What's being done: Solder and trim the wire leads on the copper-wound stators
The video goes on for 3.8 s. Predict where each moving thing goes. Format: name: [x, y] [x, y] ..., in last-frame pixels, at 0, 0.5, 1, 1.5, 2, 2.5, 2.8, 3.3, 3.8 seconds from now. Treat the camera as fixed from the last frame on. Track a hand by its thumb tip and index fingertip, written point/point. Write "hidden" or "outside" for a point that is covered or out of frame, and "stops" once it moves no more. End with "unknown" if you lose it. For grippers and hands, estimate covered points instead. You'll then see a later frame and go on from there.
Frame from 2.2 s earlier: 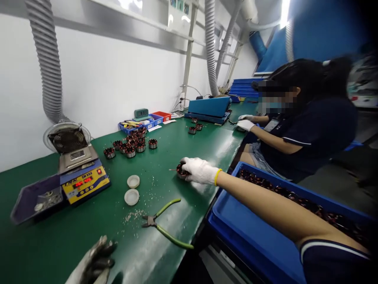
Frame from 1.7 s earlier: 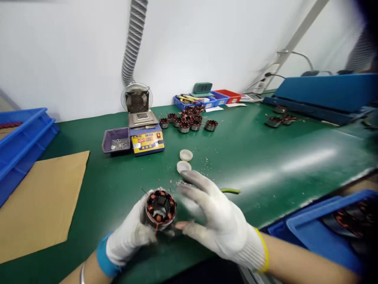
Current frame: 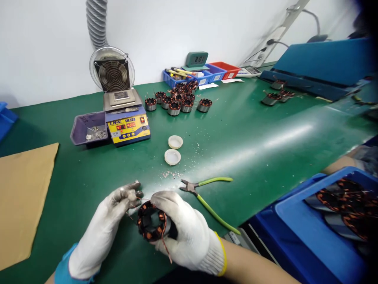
copper-wound stator: [153, 221] [167, 210] [185, 152] [186, 145] [180, 143] [113, 69] [115, 73] [116, 81] [114, 117]
left hand: [131, 194]/[138, 189] [118, 182]/[123, 176] [131, 190]/[129, 175] [132, 190]/[131, 176] [132, 190]/[130, 174] [144, 209]/[144, 180] [142, 204]/[142, 177] [140, 200]/[142, 177] [124, 188]/[119, 163]
right hand: [154, 238]/[151, 202] [167, 236]/[167, 187] [183, 164]/[180, 142] [185, 156]/[181, 134] [178, 146]/[173, 143] [110, 77]/[114, 72] [121, 84]/[116, 72] [107, 81]/[122, 89] [107, 143]/[118, 117]

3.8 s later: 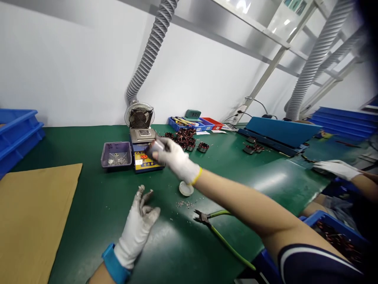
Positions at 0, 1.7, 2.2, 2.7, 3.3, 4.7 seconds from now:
copper-wound stator: [182, 146] [182, 146] [182, 146] [184, 148] [170, 240] [182, 221]

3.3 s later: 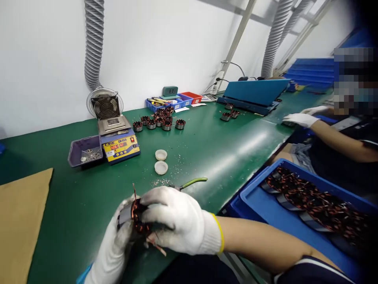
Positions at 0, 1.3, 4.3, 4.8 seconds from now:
copper-wound stator: [133, 219] [146, 198] [108, 215] [100, 222]
left hand: [132, 214]/[136, 198] [132, 208]/[133, 205] [106, 196]/[106, 209] [95, 194]/[111, 198]
right hand: [151, 247]/[142, 222] [155, 227]/[159, 223] [137, 205]/[142, 209] [131, 203]/[135, 210]

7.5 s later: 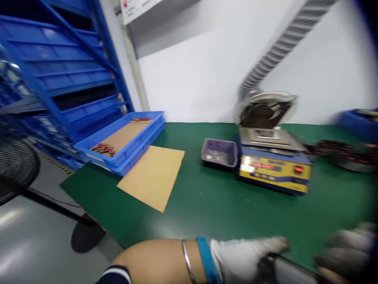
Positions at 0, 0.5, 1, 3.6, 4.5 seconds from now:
copper-wound stator: [286, 272] [292, 272] [298, 273] outside outside

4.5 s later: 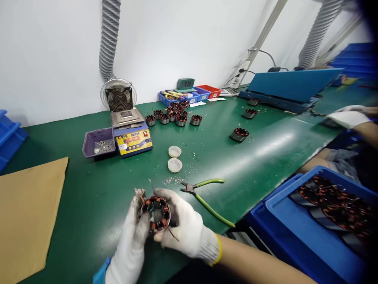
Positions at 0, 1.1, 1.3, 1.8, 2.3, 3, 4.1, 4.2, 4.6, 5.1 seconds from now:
copper-wound stator: [156, 215] [174, 228] [174, 230] [181, 217] [191, 157] [188, 150] [122, 96] [120, 95] [127, 96] [132, 125]
left hand: [145, 207]/[140, 191] [157, 207]/[145, 225] [156, 206]/[149, 214] [158, 224]/[151, 202] [153, 204]/[149, 194] [152, 204]/[149, 194] [151, 210]/[152, 191] [151, 210]/[152, 191] [151, 206]/[153, 191] [149, 202]/[147, 184]
right hand: [151, 240]/[154, 192] [173, 256]/[166, 207] [176, 262]/[168, 210] [194, 236]/[174, 197] [185, 160]/[184, 149] [183, 158]/[183, 139] unknown

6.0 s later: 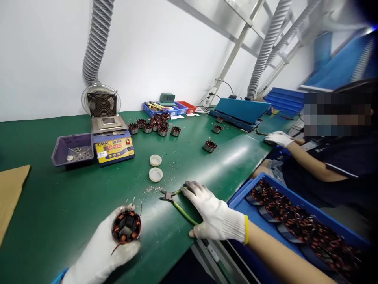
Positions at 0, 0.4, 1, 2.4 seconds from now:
copper-wound stator: [126, 226] [128, 231] [134, 239] [136, 239]
green-handled wire cutters: [177, 200] [179, 197] [181, 222] [180, 225]
left hand: [138, 236]/[134, 207] [137, 246]/[137, 213] [138, 250]/[139, 231] [145, 250]/[143, 231]
right hand: [193, 231]/[183, 185] [195, 207]/[188, 196] [202, 234]/[177, 217] [198, 238]/[184, 232]

